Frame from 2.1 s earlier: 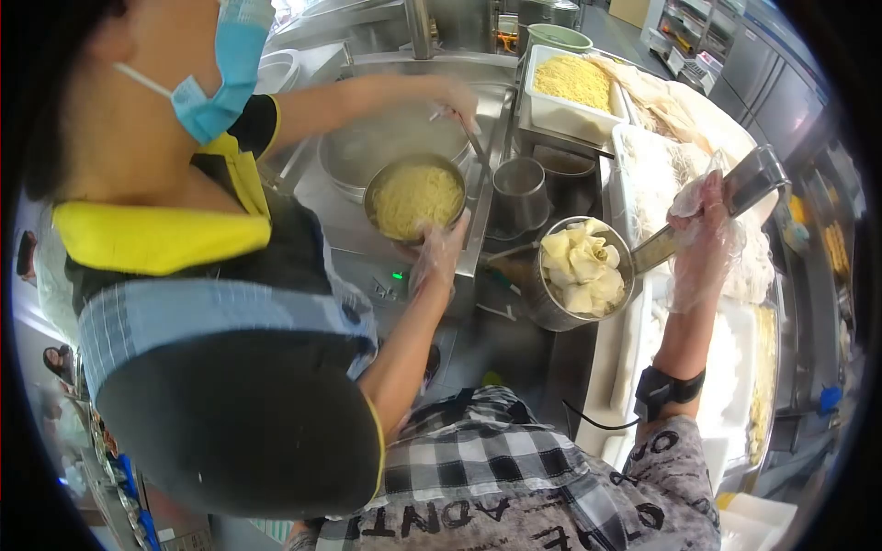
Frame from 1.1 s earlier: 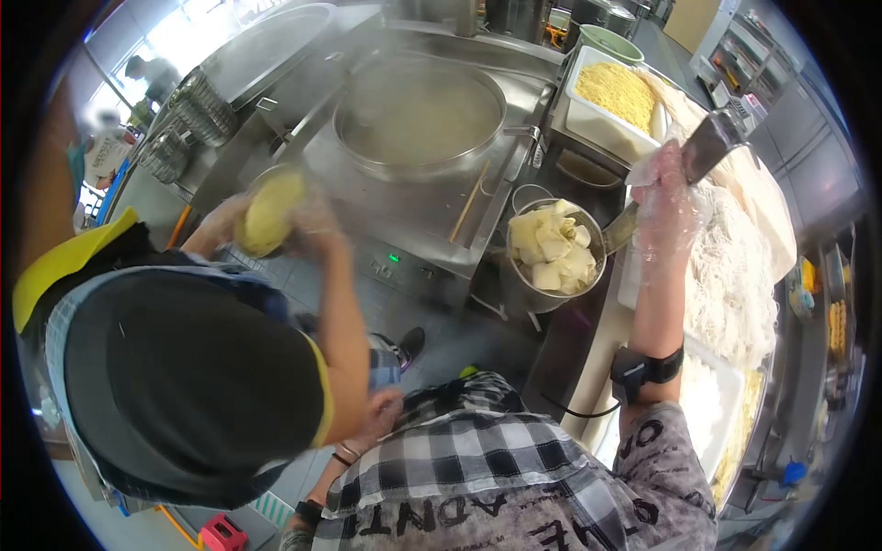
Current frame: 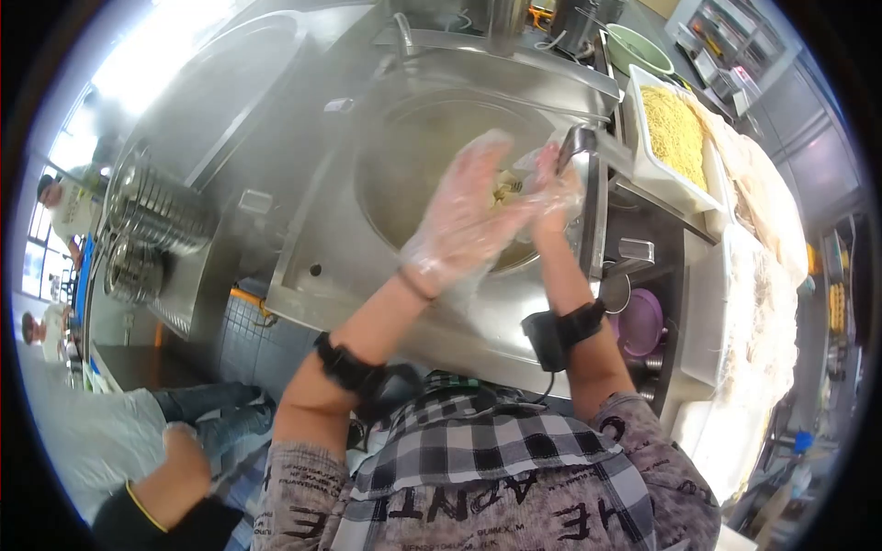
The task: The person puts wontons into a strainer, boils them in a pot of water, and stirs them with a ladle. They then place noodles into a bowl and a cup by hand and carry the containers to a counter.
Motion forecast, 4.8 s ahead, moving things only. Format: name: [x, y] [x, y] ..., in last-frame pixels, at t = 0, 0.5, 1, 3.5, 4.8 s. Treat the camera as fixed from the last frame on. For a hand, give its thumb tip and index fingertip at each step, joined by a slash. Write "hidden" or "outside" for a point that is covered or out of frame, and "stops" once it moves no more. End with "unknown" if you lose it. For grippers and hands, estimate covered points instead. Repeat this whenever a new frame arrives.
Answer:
long-handled metal strainer basket: [507, 196] [496, 210] [485, 225] [485, 115] [458, 217]
portion of wontons: [504, 193] [493, 211] [482, 228] hidden hidden
long-handled metal strainer basket: hidden [411, 161] hidden [405, 163] [417, 237]
left hand: [527, 207]/[510, 157] [539, 232]/[541, 212] [453, 159]/[466, 127] [338, 120]/[346, 119] [412, 363]/[411, 341]
right hand: [552, 151]/[545, 159] [547, 278]/[556, 242] [516, 198]/[507, 172] [519, 271]/[508, 272] [451, 292]/[426, 301]

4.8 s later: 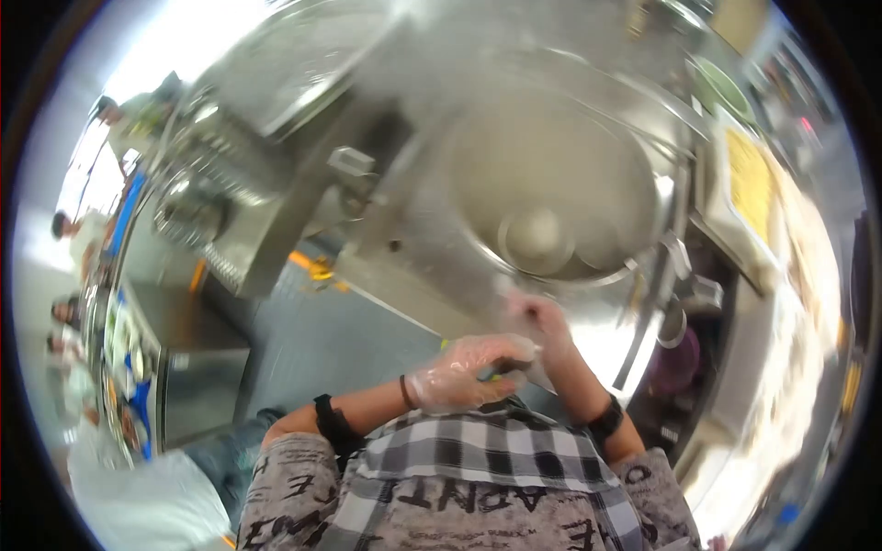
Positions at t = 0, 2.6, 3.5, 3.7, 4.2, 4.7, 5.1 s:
long-handled metal strainer basket: [535, 238] [516, 224] [517, 221] [525, 214] [531, 217] [528, 217] [524, 213]
handful of thin white rice noodles: hidden hidden hidden [783, 217] [757, 234] [747, 238] [597, 188]
left hand: [508, 363]/[513, 341] [236, 265]/[235, 269] [483, 207]/[495, 209] [506, 195]/[519, 204] [538, 209]/[531, 214] [518, 233]/[510, 228] [517, 221]/[513, 212]
right hand: [546, 298]/[515, 302] [473, 242]/[460, 258] [783, 195]/[784, 170] [834, 231]/[828, 217] [759, 262]/[753, 256] [775, 245]/[773, 229] [579, 216]/[595, 194]

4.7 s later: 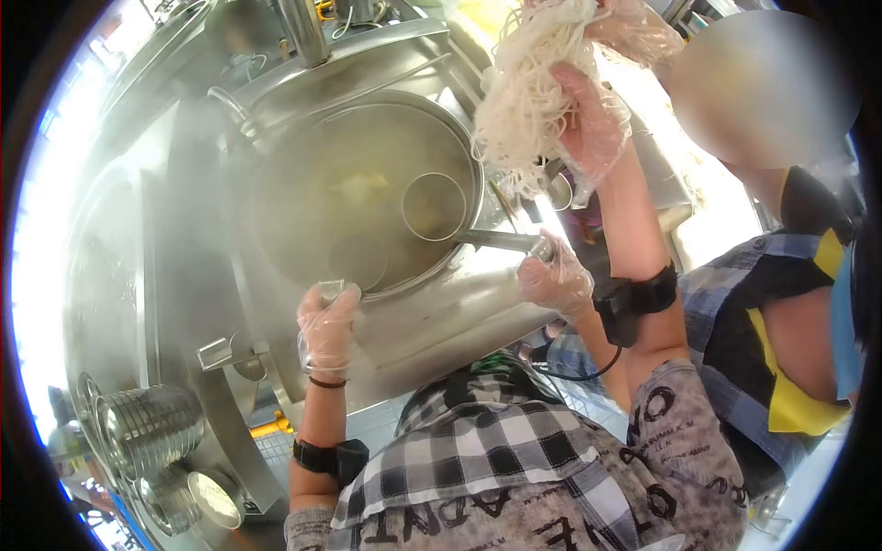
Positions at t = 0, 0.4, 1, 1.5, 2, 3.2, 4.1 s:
long-handled metal strainer basket: [433, 207] [433, 207] [433, 207] [433, 207] [433, 207] [433, 207] [461, 168]
long-handled metal strainer basket: [357, 262] [352, 263] [345, 264] [341, 259] [339, 274] [338, 267] [338, 267]
long-handled metal strainer basket: [558, 191] [558, 191] [558, 191] [544, 148] [452, 102] [422, 160] [422, 160]
handful of thin white rice noodles: [528, 96] [372, 196] hidden hidden hidden hidden hidden
left hand: [354, 295]/[346, 296] [339, 295]/[331, 291] [340, 301]/[330, 297] [314, 281]/[305, 289] [304, 314]/[292, 317] [340, 250]/[326, 238] [496, 183]/[514, 194]
right hand: [559, 74]/[545, 62] [381, 232]/[376, 201] [560, 169]/[558, 152] [548, 113]/[550, 116] [506, 40]/[525, 38] [497, 205]/[491, 195] [611, 34]/[597, 27]

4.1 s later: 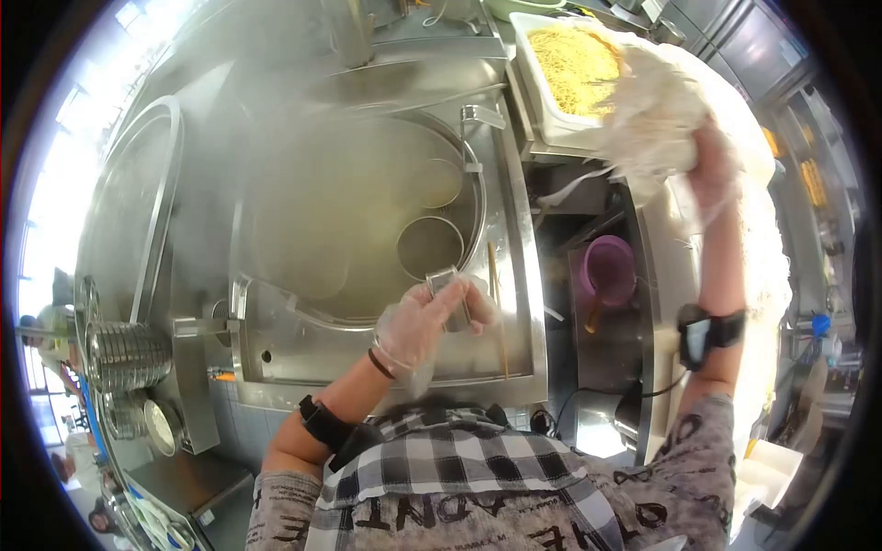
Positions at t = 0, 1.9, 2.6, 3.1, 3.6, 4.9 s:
long-handled metal strainer basket: [430, 248] [411, 270] stops
long-handled metal strainer basket: [223, 322] [331, 121] [701, 233] [558, 212] [356, 221] hidden
handful of thin white rice noodles: hidden [721, 300] [716, 246] [760, 177] [301, 256] hidden
right hand: [690, 121]/[677, 105] [743, 303]/[742, 296] [709, 241]/[708, 191] [791, 180]/[780, 154] [442, 156]/[422, 129] [524, 340]/[532, 315]

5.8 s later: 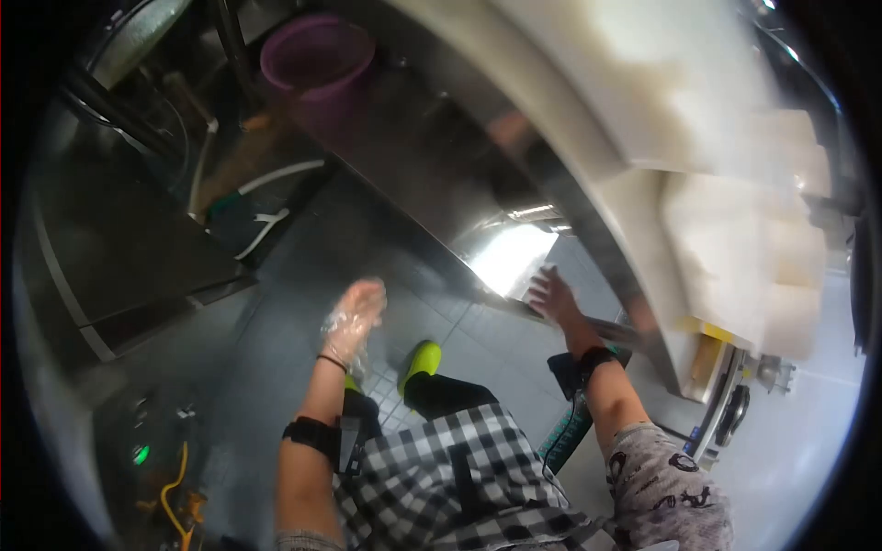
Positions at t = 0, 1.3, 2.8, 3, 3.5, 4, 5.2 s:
left hand: [382, 307]/[380, 289] [432, 167]/[416, 143] unknown
right hand: [548, 267]/[533, 270] [514, 184]/[524, 161] unknown

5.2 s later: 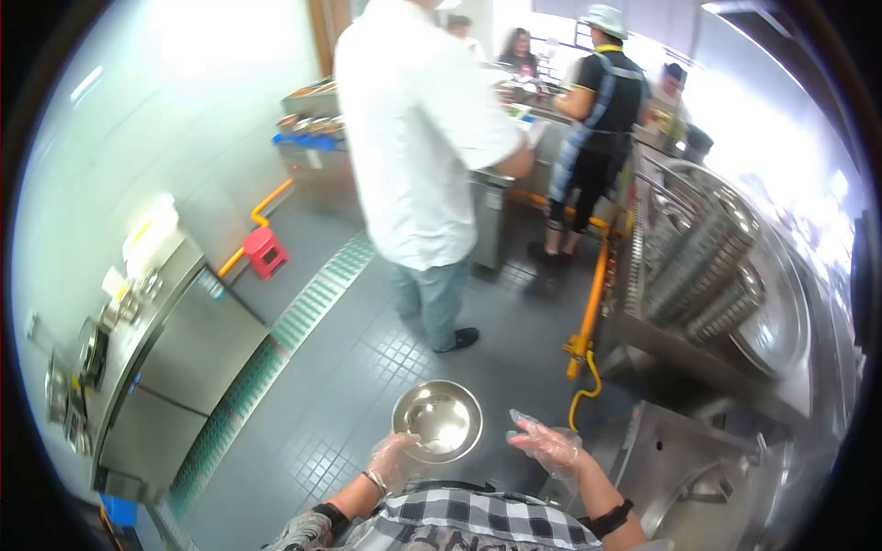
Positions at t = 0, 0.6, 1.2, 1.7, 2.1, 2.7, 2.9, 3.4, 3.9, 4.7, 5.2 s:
single steel bowl: [437, 422] [227, 415] [178, 340] [142, 322] [127, 297] [124, 270] [128, 265] [126, 243] [130, 244] [122, 261] [122, 247]
handful of wide flat white noodles: hidden hidden hidden hidden [146, 247] [155, 244] [150, 230] [120, 214] [131, 244] [126, 261] [125, 247]
handful of yellow noodles: hidden hidden hidden hidden hidden hidden hidden hidden [128, 228] [145, 242] [118, 198]
left hand: [412, 438]/[420, 437] [223, 434]/[222, 428] [172, 353]/[177, 354] [137, 332]/[139, 333] [120, 309]/[122, 308] [117, 278]/[120, 278] [120, 275]/[123, 275] [120, 249]/[124, 250] [122, 255]/[126, 254] [115, 268]/[118, 269] [117, 256]/[120, 256]
right hand: [531, 433]/[520, 420] [301, 376]/[306, 381] [302, 297]/[305, 298] [171, 276]/[175, 279] [154, 278]/[161, 279] [154, 246]/[153, 242] [149, 225]/[151, 222] [117, 206]/[117, 204] [133, 227]/[135, 228] [144, 245]/[142, 244] [111, 192]/[112, 192]

